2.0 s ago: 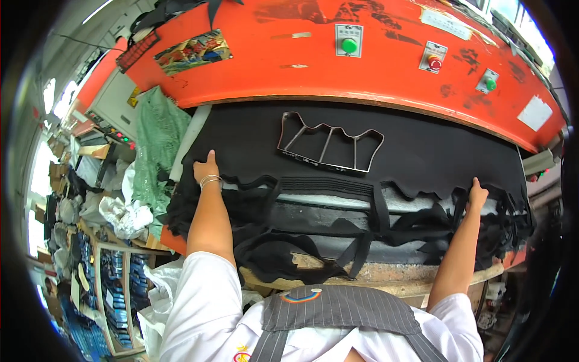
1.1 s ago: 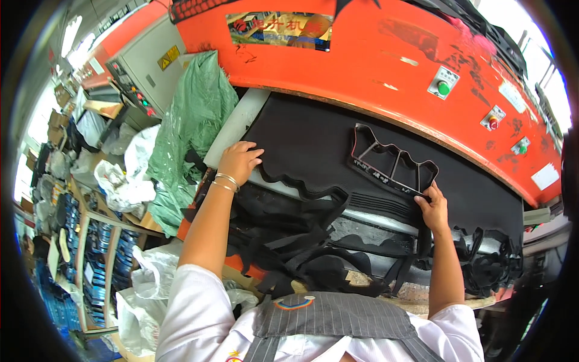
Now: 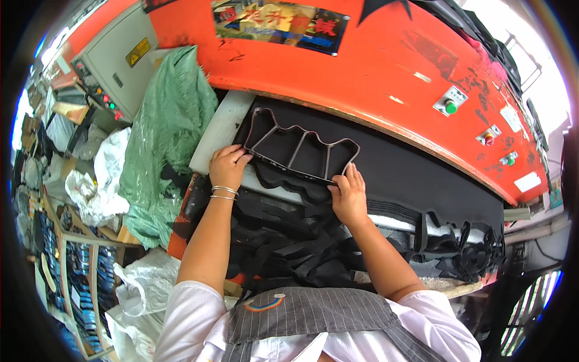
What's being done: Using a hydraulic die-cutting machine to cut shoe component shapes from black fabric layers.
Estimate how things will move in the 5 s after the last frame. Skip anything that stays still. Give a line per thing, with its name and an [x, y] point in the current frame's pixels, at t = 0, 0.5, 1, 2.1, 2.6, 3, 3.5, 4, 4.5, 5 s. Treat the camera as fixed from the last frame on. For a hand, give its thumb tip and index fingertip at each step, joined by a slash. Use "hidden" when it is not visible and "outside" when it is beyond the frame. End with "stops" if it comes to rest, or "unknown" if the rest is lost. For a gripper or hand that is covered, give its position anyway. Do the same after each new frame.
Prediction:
metal cutting die: [300, 150] [339, 115] [339, 115] [339, 115] [288, 186] [286, 185] [295, 127] [301, 127] [302, 126] [311, 122]
wood-edged sliding cutting table: [375, 292] [375, 292] [375, 292] [366, 260] [360, 311] stops
left hand: [248, 157]/[242, 151] [336, 132]/[330, 123] [440, 120]/[429, 120] [321, 246]/[310, 246] [251, 192]/[248, 183] [249, 187]/[244, 179] [273, 166]/[273, 150] [261, 134]/[257, 126] [263, 129]/[256, 126] [261, 125]/[255, 121]
right hand: [332, 187]/[335, 178] [442, 152]/[455, 142] [513, 152]/[512, 162] [381, 266]/[388, 257] [299, 185]/[310, 150] [293, 220]/[296, 196] [322, 158]/[329, 160] [308, 155]/[313, 146] [336, 162]/[343, 146] [341, 157]/[344, 138]

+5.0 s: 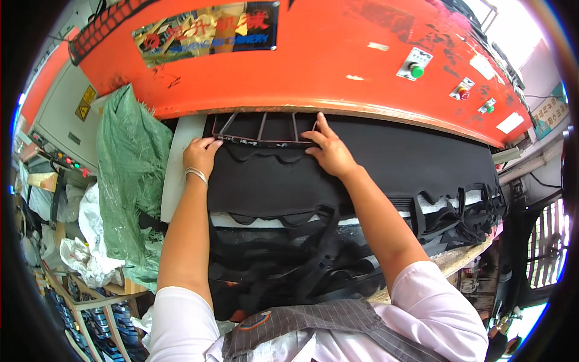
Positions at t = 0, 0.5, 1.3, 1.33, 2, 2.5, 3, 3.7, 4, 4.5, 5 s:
metal cutting die: [266, 129] hidden hidden hidden [270, 126] [263, 146] [266, 140] [246, 131] [339, 62] [447, 171] [430, 165]
wood-edged sliding cutting table: [380, 294] [380, 294] [405, 229] [403, 229] [383, 265] hidden hidden [385, 268] stops
left hand: [219, 144]/[212, 141] [392, 110]/[384, 107] [337, 236]/[321, 245] [337, 236]/[321, 244] [338, 280]/[326, 282] [238, 164]/[230, 160] [239, 160]/[229, 159] [204, 139]/[199, 123] [237, 152]/[234, 143] [370, 216]/[377, 202] [355, 203]/[364, 184]
right hand: [310, 153]/[308, 133] [475, 102]/[480, 102] [490, 90]/[492, 81] [484, 87]/[485, 77] [316, 135]/[316, 132] [296, 171]/[302, 168] [298, 162]/[303, 159] [258, 175]/[263, 153] [304, 146]/[298, 135] [436, 138]/[435, 136] [436, 175]/[443, 155]

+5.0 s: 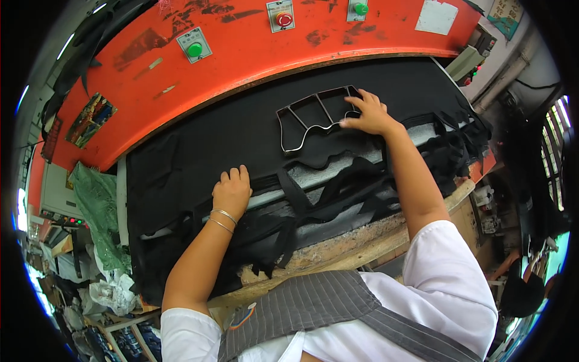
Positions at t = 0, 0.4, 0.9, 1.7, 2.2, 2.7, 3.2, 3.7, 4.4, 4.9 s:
metal cutting die: [318, 116] [320, 117] [226, 147] [210, 168] [220, 155] [187, 177] hidden hidden [226, 193] [204, 193]
wood-edged sliding cutting table: [330, 249] [330, 249] [330, 249] [330, 249] [330, 249] [330, 249] [330, 249] [294, 226] [311, 275] [311, 275]
left hand: [244, 188]/[241, 167] [249, 189]/[244, 174] [195, 204]/[185, 197] [197, 203]/[187, 198] [197, 200]/[188, 193] [266, 170]/[263, 161] [239, 169]/[233, 180] [246, 234]/[243, 234] [214, 216]/[214, 215] [202, 228]/[200, 228]
right hand: [344, 123]/[348, 98] [355, 122]/[357, 101] [281, 138]/[293, 132] [292, 173]/[285, 135] [291, 166]/[288, 131] [411, 25]/[431, 31] [411, 62]/[421, 53] [308, 246]/[302, 223] [247, 194]/[244, 144] [252, 219]/[252, 190]

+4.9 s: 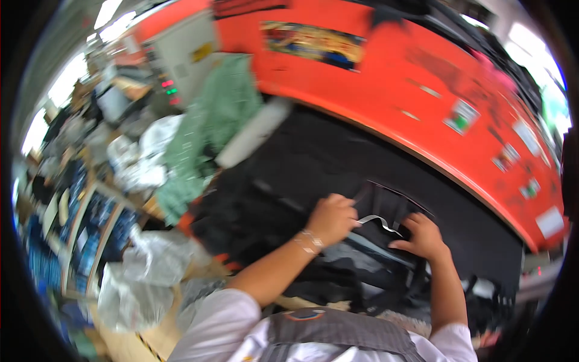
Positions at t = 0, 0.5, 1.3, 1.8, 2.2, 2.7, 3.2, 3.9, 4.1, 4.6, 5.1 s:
metal cutting die: [389, 210] [428, 171] [418, 165] [417, 161] [415, 161] [415, 159] [414, 156] [423, 165] [426, 164] [450, 164] [450, 164]
left hand: [361, 230]/[358, 227] [388, 215]/[387, 198] [373, 170]/[369, 145] [377, 177]/[363, 139] [377, 178]/[360, 138] [377, 175]/[374, 150] [375, 172]/[370, 149] [372, 171]/[369, 154] [372, 167]/[367, 152] [422, 147]/[417, 138] [451, 187]/[436, 188]
right hand: [396, 250]/[408, 228] [441, 201]/[450, 204] [437, 192]/[444, 179] [441, 188]/[446, 177] [442, 187]/[447, 177] [439, 186]/[444, 176] [440, 183]/[445, 174] [436, 203]/[451, 181] [435, 201]/[450, 180] [511, 193]/[517, 190] [530, 201]/[537, 199]

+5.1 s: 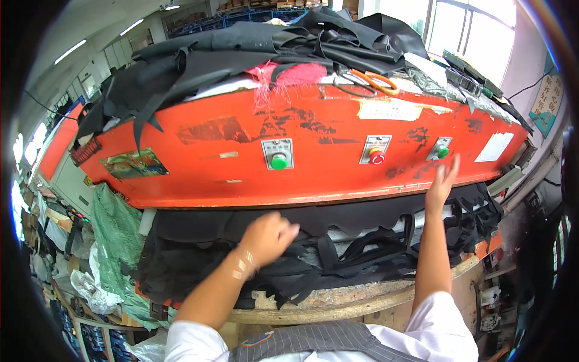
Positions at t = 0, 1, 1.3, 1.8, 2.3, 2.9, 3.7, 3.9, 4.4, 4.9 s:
metal cutting die: [272, 221] [272, 221] [264, 233] [240, 202] [405, 187] [441, 203] [439, 202] [439, 202] [434, 197] [434, 201]
stack of black fabric layers: [321, 226] [321, 226] [321, 226] [321, 226] [321, 226] [321, 226] [351, 204] [356, 207] [327, 226] [327, 226]
left hand: [294, 232]/[280, 239] [253, 306]/[251, 302] [240, 250]/[233, 243] [223, 215]/[218, 210] [246, 223]/[240, 206] [371, 255]/[373, 233] [354, 244]/[363, 222] [350, 243]/[363, 226] [353, 247]/[360, 234] [351, 241]/[359, 226]
right hand: [437, 169]/[450, 157] [304, 295]/[304, 289] [308, 245]/[312, 238] [265, 224]/[267, 208] [353, 213]/[357, 204] [434, 192]/[431, 193] [411, 232]/[412, 216] [414, 231]/[415, 215] [439, 215]/[442, 208] [440, 218]/[443, 211]

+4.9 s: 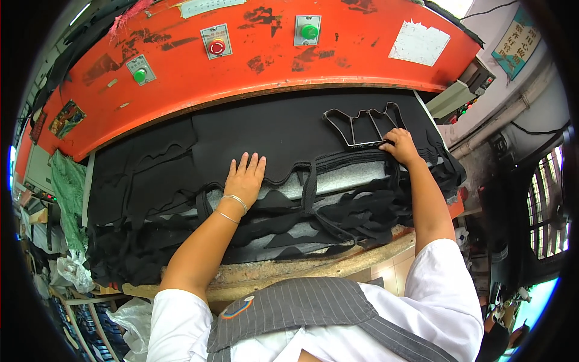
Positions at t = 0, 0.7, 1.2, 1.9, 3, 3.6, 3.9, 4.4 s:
metal cutting die: [365, 126] [281, 128] [250, 144] [249, 144] hidden hidden [253, 127] [248, 140]
wood-edged sliding cutting table: [289, 270] [289, 270] [289, 270] [289, 270] [289, 270] [266, 226] [266, 242] [240, 249]
left hand: [254, 176]/[261, 157] [205, 183]/[199, 173] [209, 183]/[208, 171] [214, 178]/[209, 172] [178, 179]/[176, 190] [223, 241]/[219, 247] [225, 226]/[222, 228] [224, 165]/[218, 162]
right hand: [381, 147]/[384, 140] [300, 155]/[306, 148] [265, 170]/[266, 159] [297, 156]/[301, 149] [306, 136]/[307, 118] [275, 251]/[275, 234] [284, 237]/[284, 222] [276, 167]/[276, 151]

